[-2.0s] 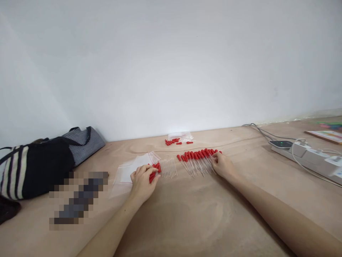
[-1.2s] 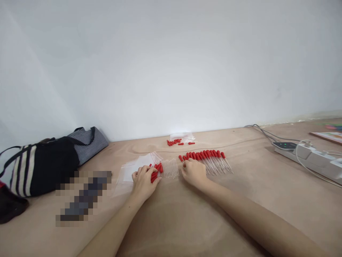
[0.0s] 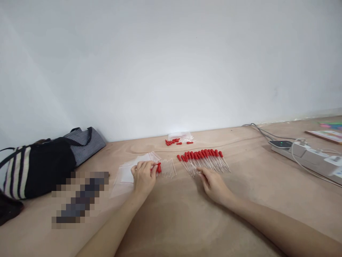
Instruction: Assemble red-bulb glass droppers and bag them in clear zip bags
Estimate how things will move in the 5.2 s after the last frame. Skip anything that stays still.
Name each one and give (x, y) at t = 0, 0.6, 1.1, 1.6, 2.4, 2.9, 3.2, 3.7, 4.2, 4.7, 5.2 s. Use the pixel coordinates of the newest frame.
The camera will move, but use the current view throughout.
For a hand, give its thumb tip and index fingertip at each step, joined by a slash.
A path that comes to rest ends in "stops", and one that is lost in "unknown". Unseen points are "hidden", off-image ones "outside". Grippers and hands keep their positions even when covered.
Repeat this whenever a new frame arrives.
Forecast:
red rubber bulb: (157, 166) (176, 184) (176, 185) (177, 188) (176, 187) (180, 157) (180, 156) hidden hidden hidden hidden
clear glass tube: (197, 170) (190, 183) (188, 186) (188, 187) (187, 188) (185, 164) (183, 163) hidden hidden hidden hidden
red rubber bulb: hidden hidden hidden hidden hidden hidden hidden (152, 173) (153, 170) (175, 187) (176, 182)
clear glass tube: hidden hidden hidden hidden hidden hidden hidden hidden (172, 164) (192, 167) (188, 182)
left hand: (157, 167)/(158, 168) (177, 186)/(180, 188) (178, 186)/(180, 188) (179, 189)/(181, 191) (181, 188)/(180, 191) (160, 174)/(159, 166) (159, 174)/(158, 167) (155, 173)/(155, 171) (154, 169)/(154, 170) (172, 189)/(177, 186) (177, 184)/(178, 185)
right hand: (201, 175)/(196, 172) (195, 183)/(193, 187) (192, 188)/(191, 193) (191, 187)/(190, 192) (192, 190)/(192, 197) (187, 165)/(185, 163) (185, 164)/(185, 164) (181, 165)/(183, 163) (174, 167)/(176, 165) (196, 170)/(192, 170) (197, 184)/(195, 187)

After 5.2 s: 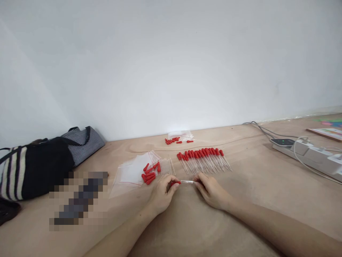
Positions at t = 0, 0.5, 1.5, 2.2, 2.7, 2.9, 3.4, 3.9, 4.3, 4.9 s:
red rubber bulb: (176, 182) (176, 185) (177, 189) (177, 184) (187, 155) (187, 155) hidden hidden hidden hidden
clear glass tube: (189, 182) (188, 184) (187, 189) (188, 186) (189, 162) (189, 162) hidden hidden hidden hidden
red rubber bulb: hidden hidden hidden hidden hidden hidden (150, 173) (154, 170) (176, 188) (176, 183)
clear glass tube: hidden hidden hidden hidden hidden hidden (173, 167) (171, 164) (193, 170) (188, 184)
left hand: (177, 184)/(178, 184) (178, 185)/(179, 187) (180, 189)/(182, 190) (178, 186)/(179, 177) (155, 176)/(154, 169) (156, 177)/(156, 171) (155, 174)/(155, 171) (156, 169)/(155, 171) (170, 190)/(175, 188) (178, 186)/(179, 186)
right hand: (197, 183)/(195, 186) (195, 186)/(190, 189) (192, 188)/(196, 198) (192, 186)/(190, 190) (187, 163)/(187, 160) (186, 163)/(187, 162) (175, 165)/(177, 165) (172, 165)/(174, 166) (198, 175)/(193, 173) (194, 187)/(193, 190)

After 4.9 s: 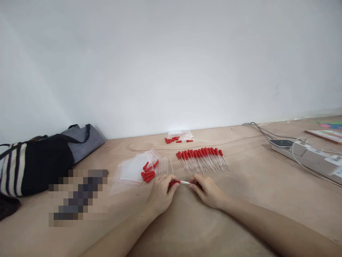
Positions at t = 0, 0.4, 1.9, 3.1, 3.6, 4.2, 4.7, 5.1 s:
red rubber bulb: (175, 182) (175, 184) (177, 167) hidden hidden hidden hidden hidden
clear glass tube: (186, 183) (186, 184) (185, 173) hidden hidden hidden hidden hidden
red rubber bulb: hidden hidden hidden (157, 159) (176, 188) (174, 182) (175, 185) (174, 187)
clear glass tube: hidden hidden hidden hidden (191, 174) (186, 183) (185, 186) (185, 187)
left hand: (177, 184)/(178, 185) (177, 183)/(178, 185) (161, 177)/(161, 166) (155, 162)/(156, 164) (177, 189)/(181, 186) (176, 184)/(178, 184) (177, 186)/(179, 187) (178, 189)/(180, 189)
right hand: (193, 186)/(191, 188) (191, 187)/(188, 191) (187, 176)/(183, 174) unknown

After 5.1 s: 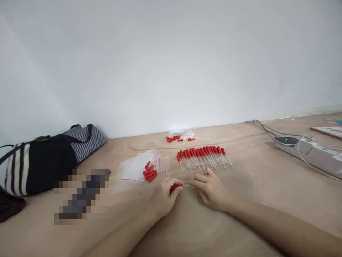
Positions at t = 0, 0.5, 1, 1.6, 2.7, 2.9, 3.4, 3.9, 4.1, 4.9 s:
red rubber bulb: (177, 186) (177, 187) (177, 178) (186, 153) hidden hidden hidden hidden hidden hidden
clear glass tube: (188, 186) (187, 187) (188, 181) (186, 160) hidden hidden hidden hidden hidden hidden
red rubber bulb: hidden hidden hidden hidden (151, 175) (160, 175) (180, 185) (178, 182) (178, 184) (179, 189)
clear glass tube: hidden hidden hidden hidden (170, 158) (186, 162) (193, 181) (189, 182) (188, 184) (188, 188)
left hand: (180, 188)/(182, 188) (181, 188)/(182, 188) (177, 183)/(175, 170) (157, 173)/(157, 168) (152, 178)/(150, 179) (159, 178)/(159, 180) (180, 187)/(184, 188) (180, 185)/(181, 186) (180, 184)/(181, 187) (182, 190)/(183, 192)
right hand: (196, 186)/(189, 188) (191, 186)/(187, 191) (192, 182)/(189, 185) (183, 162)/(183, 160) (172, 162)/(175, 164) (186, 165)/(187, 169) (198, 182)/(191, 182) (194, 185)/(188, 186) (194, 187)/(187, 189) (193, 188)/(190, 194)

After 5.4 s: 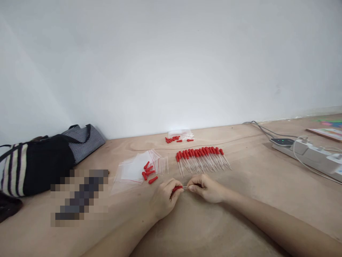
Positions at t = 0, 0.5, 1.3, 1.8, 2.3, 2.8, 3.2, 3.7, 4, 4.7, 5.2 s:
red rubber bulb: (177, 188) (177, 190) (182, 153) hidden hidden hidden hidden hidden hidden hidden hidden
clear glass tube: (188, 187) (185, 190) (183, 161) hidden hidden hidden hidden hidden hidden hidden hidden
red rubber bulb: (153, 180) (153, 180) (154, 179) (154, 182) (158, 180) (174, 184) (175, 184) (175, 186) (176, 186) stops
clear glass tube: hidden hidden hidden (169, 164) (179, 170) (193, 179) (186, 182) (186, 184) (186, 185) (186, 185) (186, 187)
left hand: (181, 189)/(182, 192) (180, 191)/(180, 195) (155, 180)/(154, 181) (154, 182)/(153, 184) (158, 181)/(158, 184) (176, 186)/(178, 185) (178, 187)/(180, 185) (177, 187)/(180, 189) (178, 187)/(181, 189) (179, 187)/(181, 190) (180, 189)/(181, 192)
right hand: (190, 188)/(188, 195) (190, 190)/(187, 197) (184, 159)/(184, 158) (173, 163)/(174, 164) unknown

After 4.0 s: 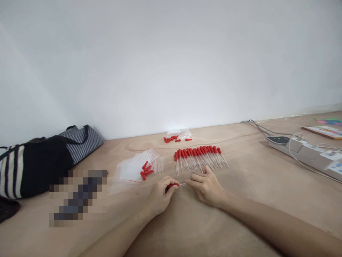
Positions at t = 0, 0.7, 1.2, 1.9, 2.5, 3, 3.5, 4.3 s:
red rubber bulb: (174, 186) (174, 186) (174, 188) (172, 185) (186, 159) (200, 153) hidden hidden
clear glass tube: (184, 184) (184, 184) (184, 186) (183, 185) (194, 166) hidden hidden hidden
red rubber bulb: hidden hidden hidden hidden hidden hidden (148, 171) (172, 182)
clear glass tube: hidden hidden hidden hidden hidden hidden (163, 165) (186, 168)
left hand: (176, 186)/(179, 189) (177, 186)/(179, 189) (178, 188)/(179, 191) (178, 187)/(179, 181) (168, 181)/(167, 167) (151, 180)/(150, 170) (149, 172)/(150, 172) (172, 184)/(176, 184)
right hand: (194, 183)/(186, 186) (192, 184)/(187, 186) (188, 185)/(186, 192) (186, 184)/(184, 190) (195, 168)/(193, 172) (198, 157)/(199, 156) (166, 164)/(168, 163) (193, 172)/(186, 170)

